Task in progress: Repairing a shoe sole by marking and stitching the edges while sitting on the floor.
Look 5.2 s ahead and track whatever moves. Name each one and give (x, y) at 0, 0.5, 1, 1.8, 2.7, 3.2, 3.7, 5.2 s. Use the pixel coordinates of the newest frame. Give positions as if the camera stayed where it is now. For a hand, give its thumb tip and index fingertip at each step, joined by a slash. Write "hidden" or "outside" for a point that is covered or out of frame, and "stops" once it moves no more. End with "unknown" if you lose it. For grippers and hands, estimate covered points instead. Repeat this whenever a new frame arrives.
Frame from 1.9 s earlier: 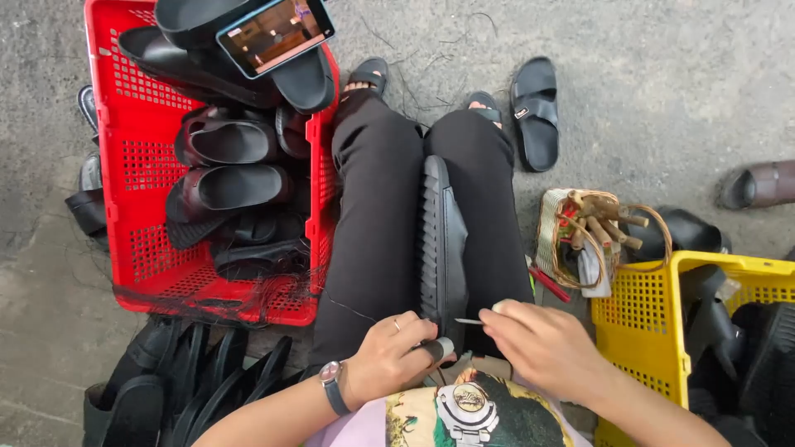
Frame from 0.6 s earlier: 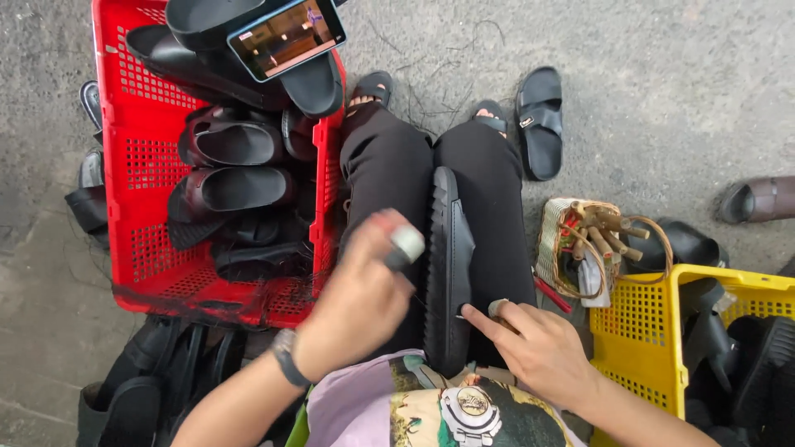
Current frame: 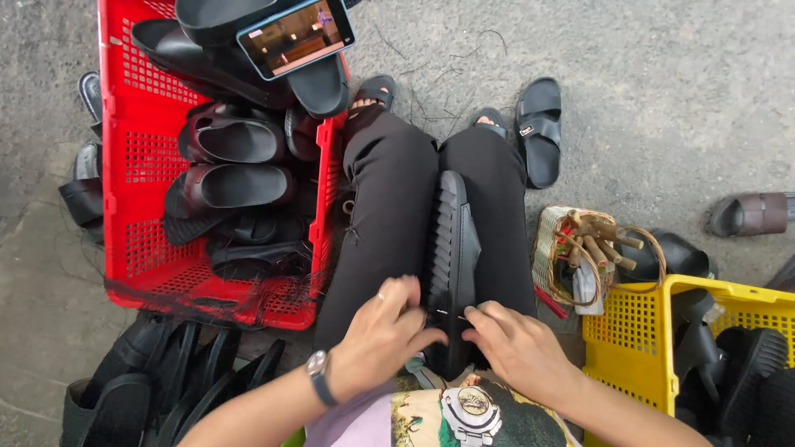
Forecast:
wooden-handled stitching awl: (477, 322) (501, 324) (501, 334) hidden (504, 312) (477, 308) (498, 316) (748, 334)
black stitching thread: hidden hidden (367, 310) hidden hidden hidden hidden (502, 314)
left hand: (446, 335)/(410, 327) (433, 318)/(419, 318) (474, 353)/(437, 354) (455, 356)/(414, 325) (445, 328)/(441, 255) (449, 329)/(445, 255) (452, 338)/(441, 262) (467, 363)/(419, 356)
right hand: (468, 336)/(469, 313) (499, 336)/(465, 313) (509, 344)/(500, 332) (622, 297)/(559, 305) (502, 321)/(473, 301) (483, 316)/(467, 309) (501, 326)/(466, 302) (785, 323)/(754, 304)

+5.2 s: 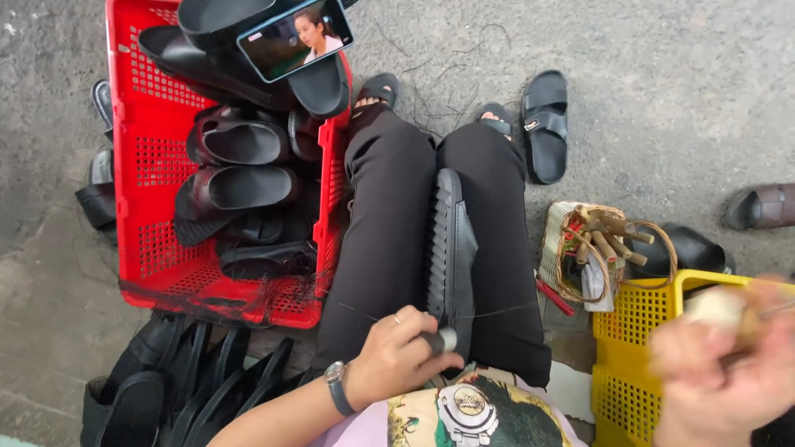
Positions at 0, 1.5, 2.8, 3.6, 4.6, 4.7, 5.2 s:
wooden-handled stitching awl: (745, 329) (471, 300) hidden (509, 298) (475, 296) (471, 294) (539, 315)
black stitching thread: (497, 312) hidden (511, 293) (413, 241) (351, 290) (348, 288) (368, 281)
left hand: (463, 362)/(416, 355) (446, 319)/(423, 271) (462, 347)/(428, 303) (376, 186)/(368, 182) (425, 321)/(441, 302) (432, 295)/(428, 288) (459, 293)/(461, 303)
right hand: (783, 316)/(751, 298) (463, 311)/(465, 296) (637, 296)/(605, 322) (509, 302)/(478, 284) (469, 313)/(475, 291) (464, 312)/(470, 291) (538, 338)/(502, 311)

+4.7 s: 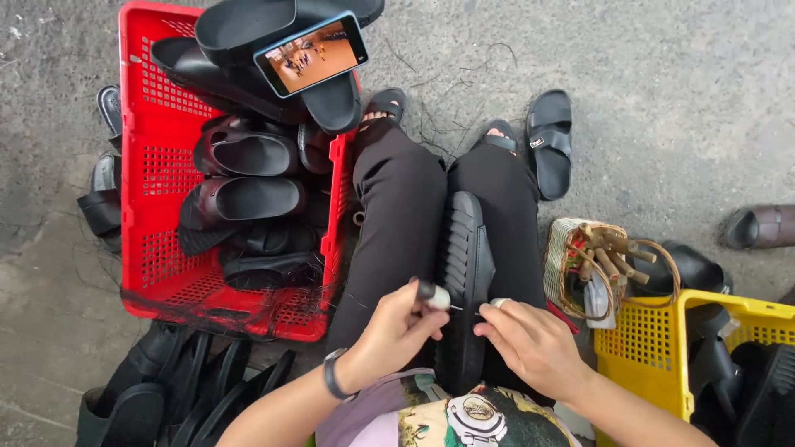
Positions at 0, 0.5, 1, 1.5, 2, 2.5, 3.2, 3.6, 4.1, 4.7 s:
wooden-handled stitching awl: (484, 314) (552, 336) (536, 329) (518, 321) (516, 333) (519, 312) (483, 307) (550, 317) (674, 336) (541, 340)
black stitching thread: (363, 307) (381, 299) (537, 315) (483, 291) (462, 264) hidden hidden (378, 298) (517, 305) hidden
left hand: (447, 315)/(443, 308) (474, 314)/(476, 324) (470, 345)/(439, 321) (482, 299)/(495, 317) (435, 192)/(448, 215) (464, 324)/(454, 263) (442, 315)/(450, 309) (477, 323)/(472, 293) (469, 340)/(441, 340) (461, 240)/(460, 275)
right hand: (477, 332)/(484, 311) (551, 359)/(516, 331) (673, 347)/(687, 297) (503, 332)/(503, 288) (498, 322)/(485, 313) (527, 319)/(484, 296) (479, 324)/(482, 301) (561, 322)/(517, 292) (680, 322)/(662, 309) (511, 329)/(496, 320)

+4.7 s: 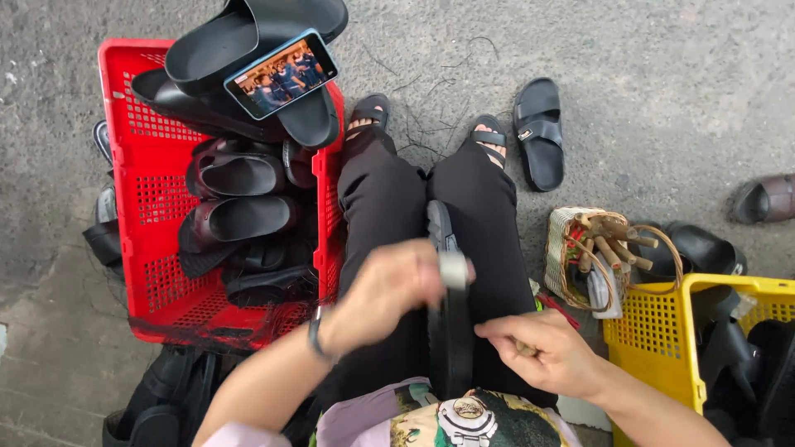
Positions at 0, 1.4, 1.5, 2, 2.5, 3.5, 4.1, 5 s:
wooden-handled stitching awl: (522, 346) (482, 307) (491, 306) (466, 310) (482, 322) (516, 350) (497, 306) (465, 302)
left hand: (423, 259)/(428, 291) (442, 334)/(414, 288) (444, 332)/(402, 313) (431, 380)/(418, 370) (458, 335)/(433, 318) (428, 331)/(424, 344) (289, 212)/(302, 186) (439, 327)/(426, 273)
right hand: (492, 337)/(476, 329) (478, 317)/(453, 298) (493, 315)/(458, 299) (468, 321)/(463, 300) (532, 330)/(490, 296) (496, 343)/(480, 332) (500, 317)/(475, 295) (474, 315)/(458, 302)

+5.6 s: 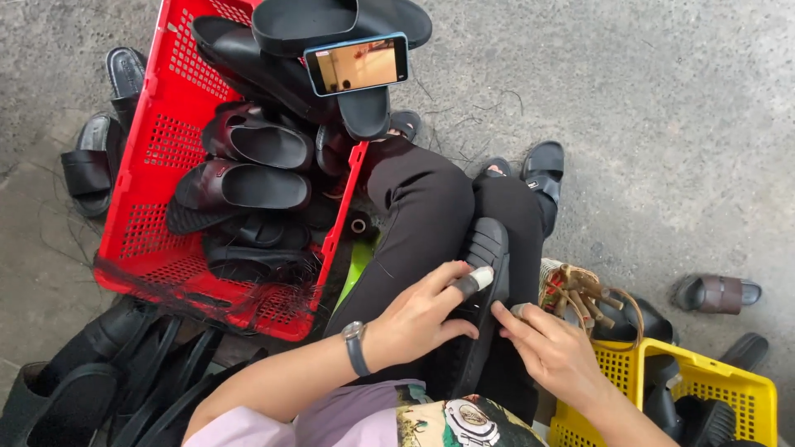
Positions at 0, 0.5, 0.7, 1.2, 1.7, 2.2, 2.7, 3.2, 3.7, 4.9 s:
black slide sandal with ridged sole: (476, 310) (479, 306) (482, 306) (488, 295) (489, 301) (487, 299) (488, 301) (485, 300) (483, 301) (490, 296)
wooden-handled stitching awl: (517, 318) (505, 315) (506, 321) (578, 329) (730, 346) (535, 334) (530, 306) (500, 307) (536, 319) (544, 326)
black stitching thread: hidden hidden hidden (406, 291) (542, 322) hidden hidden hidden hidden hidden
left hand: (477, 331)/(458, 298) (469, 326)/(436, 320) (469, 332)/(477, 326) (495, 323)/(493, 317) (496, 358)/(463, 337) (492, 199)/(477, 229) (482, 320)/(486, 262) (485, 318)/(449, 298) (471, 306)/(461, 296) (506, 195)/(490, 233)
right hand: (512, 329)/(496, 306) (500, 328)/(503, 305) (497, 333)/(509, 309) (580, 351)/(543, 322) (748, 355)/(733, 332) (512, 324)/(498, 314) (523, 314)/(503, 292) (497, 314)/(502, 302) (524, 325)/(498, 298) (518, 318)/(506, 308)

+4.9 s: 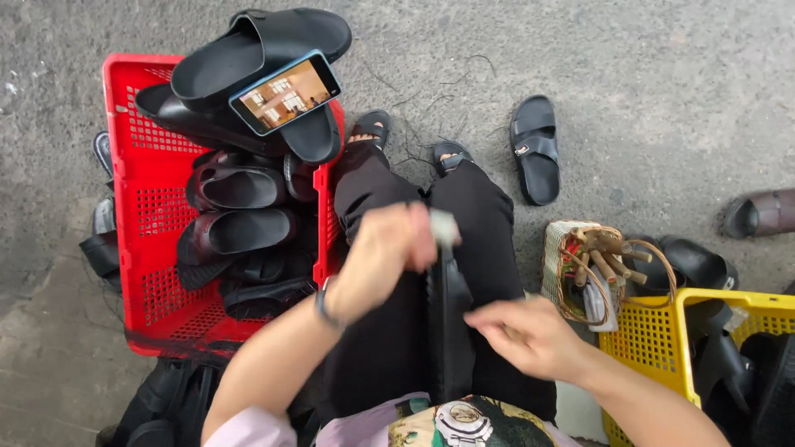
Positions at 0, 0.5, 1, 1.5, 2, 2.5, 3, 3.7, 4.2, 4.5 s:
wooden-handled stitching awl: (512, 333) (500, 305) (472, 306) (479, 306) (493, 316) (507, 332) (511, 326) (492, 300) (480, 306) (505, 310)
black stitching thread: hidden hidden hidden (351, 313) (371, 314) (478, 332) (425, 265) (435, 288) (441, 303) (359, 302)
left hand: (425, 212)/(422, 255) (436, 325)/(423, 278) (448, 327)/(408, 303) (438, 324)/(430, 298) (459, 339)/(441, 351) (445, 338)/(421, 337) (392, 178)/(397, 216) (447, 318)/(432, 274) (426, 333)/(436, 322) (442, 315)/(426, 313)
right hand: (483, 328)/(468, 320) (494, 315)/(462, 299) (466, 315)/(466, 302) (473, 327)/(463, 301) (509, 327)/(489, 314) (492, 348)/(482, 299) (486, 318)/(468, 310) (496, 308)/(463, 293) (479, 318)/(476, 296) (499, 320)/(468, 300)

